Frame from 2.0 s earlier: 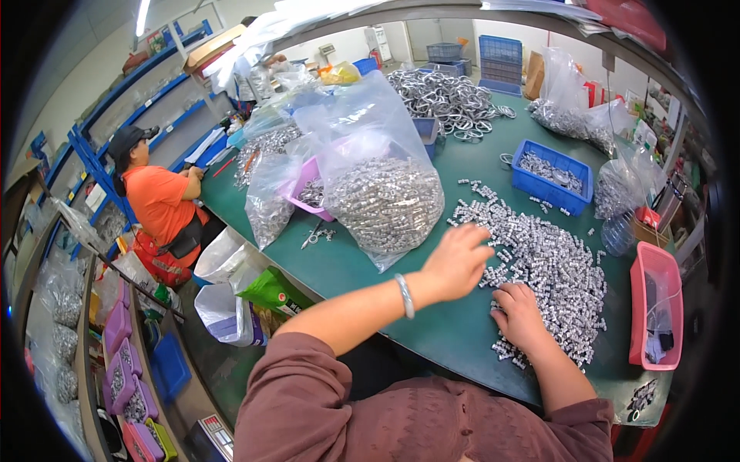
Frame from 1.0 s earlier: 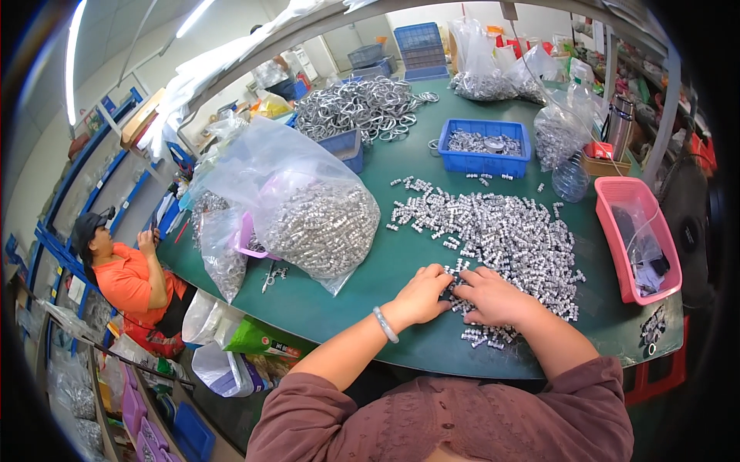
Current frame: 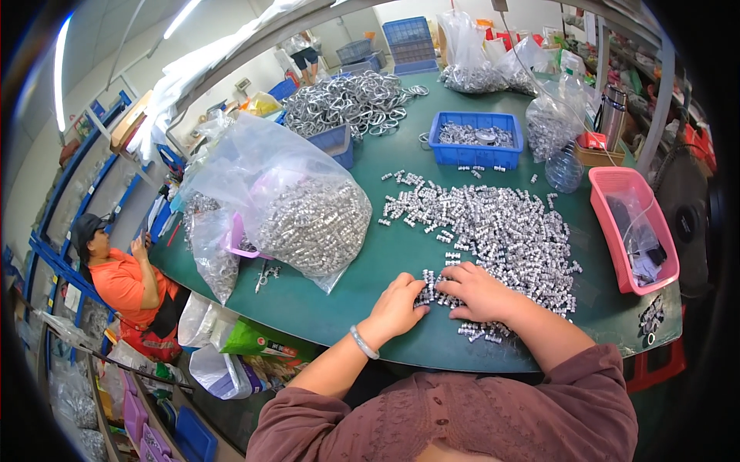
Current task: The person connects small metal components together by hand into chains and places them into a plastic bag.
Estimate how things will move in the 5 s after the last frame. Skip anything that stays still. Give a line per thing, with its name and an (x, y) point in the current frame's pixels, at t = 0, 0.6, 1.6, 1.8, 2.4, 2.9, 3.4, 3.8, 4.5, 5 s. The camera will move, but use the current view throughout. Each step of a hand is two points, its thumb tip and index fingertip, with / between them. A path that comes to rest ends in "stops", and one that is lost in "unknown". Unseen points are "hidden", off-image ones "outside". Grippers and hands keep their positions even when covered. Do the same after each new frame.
left hand: (424, 308)/(423, 284) (423, 312)/(426, 294) (414, 304)/(412, 294) (411, 303)/(409, 295) (413, 302)/(411, 295) (407, 297)/(410, 297) (406, 296)/(411, 296) (423, 301)/(427, 301) (431, 304)/(434, 307) (432, 306)/(435, 302)
right hand: (453, 313)/(440, 287) (447, 307)/(442, 290) (444, 309)/(434, 300) (441, 307)/(433, 301) (446, 312)/(442, 304) (447, 307)/(440, 300) (449, 301)/(444, 296) (445, 305)/(443, 302) stops

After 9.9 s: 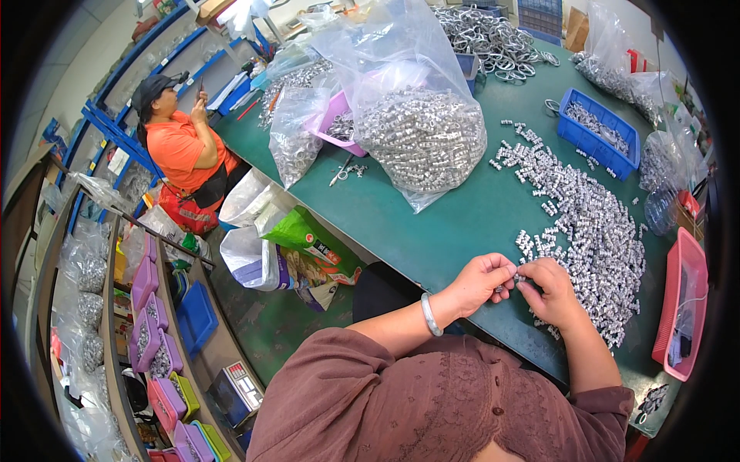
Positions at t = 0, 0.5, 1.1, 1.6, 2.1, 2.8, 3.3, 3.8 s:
bunch of small silver metal components: (517, 277) (517, 277) (516, 270) (519, 270) (505, 264) (511, 269) (483, 266) (493, 272)
right hand: (523, 286)/(523, 271) (521, 286)/(523, 270) (526, 278)/(526, 266) (529, 276)/(528, 265) (525, 273)/(525, 262) (520, 277)/(524, 257) (508, 292)/(514, 283) (514, 283)/(519, 272)

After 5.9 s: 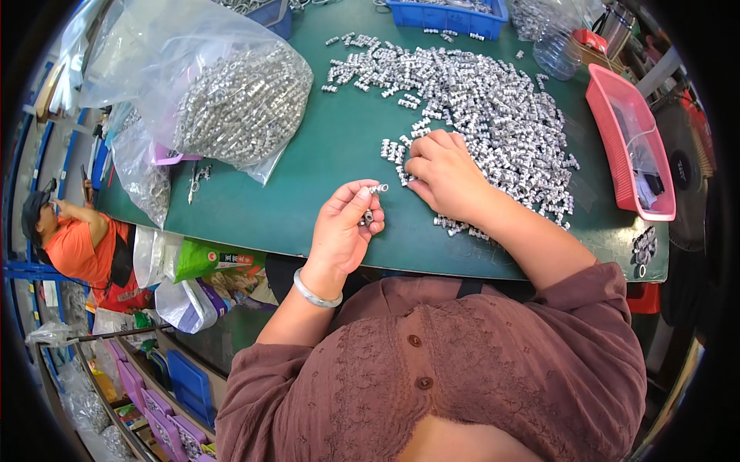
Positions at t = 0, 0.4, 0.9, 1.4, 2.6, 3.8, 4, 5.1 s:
right hand: (412, 185)/(412, 170) (407, 186)/(411, 176) (406, 188)/(400, 173) (418, 186)/(419, 168) (409, 192)/(398, 163) (417, 174)/(414, 170) (417, 173)/(415, 170) (409, 170)/(402, 159)

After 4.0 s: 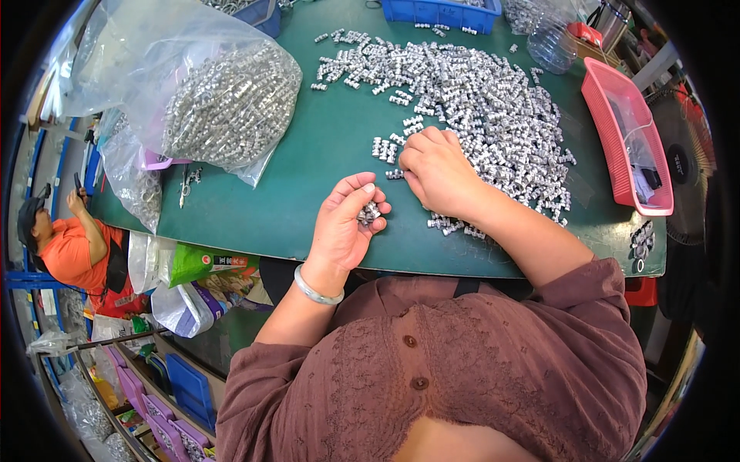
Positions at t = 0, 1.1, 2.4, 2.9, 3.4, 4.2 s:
left hand: (369, 185)/(371, 180) (362, 177)/(374, 180) (356, 176)/(371, 179) (349, 179)/(366, 176) (380, 188)/(391, 192) (367, 189)/(378, 187)
right hand: (410, 171)/(408, 169) (402, 168)/(394, 157) (428, 177)/(422, 171) (424, 193)/(421, 184) (409, 192)/(404, 177) (427, 173)/(421, 161)

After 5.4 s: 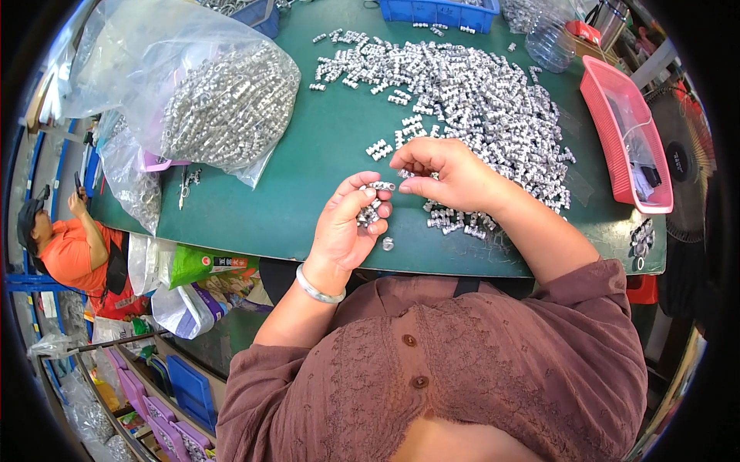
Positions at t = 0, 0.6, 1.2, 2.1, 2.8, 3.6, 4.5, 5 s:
bunch of small silver metal components: (370, 210) (382, 210) (363, 208) (360, 208) (346, 181) (335, 175) (345, 199) (66, 127)
small silver metal connector: (388, 244) (388, 244) (388, 244) (388, 210) (398, 160) (373, 158) (352, 181) hidden
left hand: (369, 188)/(371, 175) (378, 180)/(385, 184) (359, 185)/(368, 173) (356, 187)/(359, 171) (358, 177)/(355, 158) (353, 167)/(349, 156) (337, 170)/(342, 168) (56, 106)/(63, 102)
right hand: (404, 189)/(397, 167) (400, 201)/(392, 169) (414, 236)/(418, 211) (406, 216)/(408, 206) (406, 167)/(413, 162) (387, 162)/(393, 156) (360, 187)/(357, 176) (404, 174)/(399, 167)

